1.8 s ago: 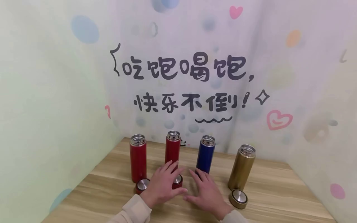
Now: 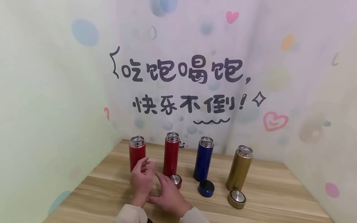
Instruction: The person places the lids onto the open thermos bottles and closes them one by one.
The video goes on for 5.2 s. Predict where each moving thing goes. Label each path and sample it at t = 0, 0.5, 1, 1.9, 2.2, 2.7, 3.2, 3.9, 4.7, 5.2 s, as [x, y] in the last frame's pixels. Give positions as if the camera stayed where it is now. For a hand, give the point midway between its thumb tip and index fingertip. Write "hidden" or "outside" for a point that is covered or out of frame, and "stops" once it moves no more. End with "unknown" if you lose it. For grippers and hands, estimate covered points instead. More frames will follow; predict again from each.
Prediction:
red thermos bottle: [137, 158] [137, 158] [137, 158] [137, 160] [139, 159] [142, 161] [145, 162] [150, 164] [153, 164] [153, 164]
red thermos lid with steel top: [144, 187] [144, 187] [144, 187] [142, 187] [142, 186] [146, 190] [150, 194] [165, 194] [175, 173] [174, 163]
left hand: [151, 158] [136, 157] [132, 154] [137, 154] [138, 154] [141, 155] [145, 156] [150, 158] [154, 158] [154, 159]
right hand: [149, 183] [144, 185] [141, 186] [141, 187] [141, 187] [144, 191] [150, 197] [161, 194] [172, 171] [173, 160]

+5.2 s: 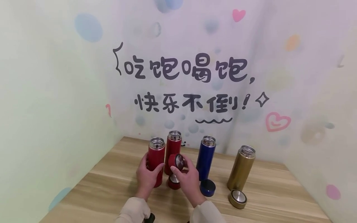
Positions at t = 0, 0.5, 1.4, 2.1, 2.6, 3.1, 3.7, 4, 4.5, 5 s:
red thermos lid with steel top: [177, 162] [173, 151] [162, 139] [157, 142] stops
right hand: [175, 159] [172, 148] [161, 138] [155, 139] [157, 141] [156, 142] [154, 141] [155, 141] [153, 141] [152, 142]

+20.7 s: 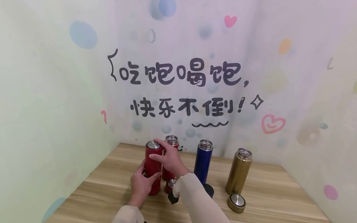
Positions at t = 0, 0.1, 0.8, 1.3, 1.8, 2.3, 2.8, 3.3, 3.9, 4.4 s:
red thermos bottle: [153, 170] [153, 170] [152, 170] [152, 170] [153, 169] [152, 169] [147, 167] [146, 166] [141, 164] [139, 163]
red thermos lid with steel top: [154, 147] [153, 148] [153, 148] [153, 148] [153, 147] [152, 148] [144, 144] stops
left hand: [153, 164] [153, 164] [152, 165] [152, 164] [153, 164] [152, 163] [148, 161] [146, 160] [141, 159] [139, 159]
right hand: [151, 146] [151, 147] [151, 146] [151, 146] [153, 147] [160, 148] [168, 154] [170, 160] [172, 169] [169, 178]

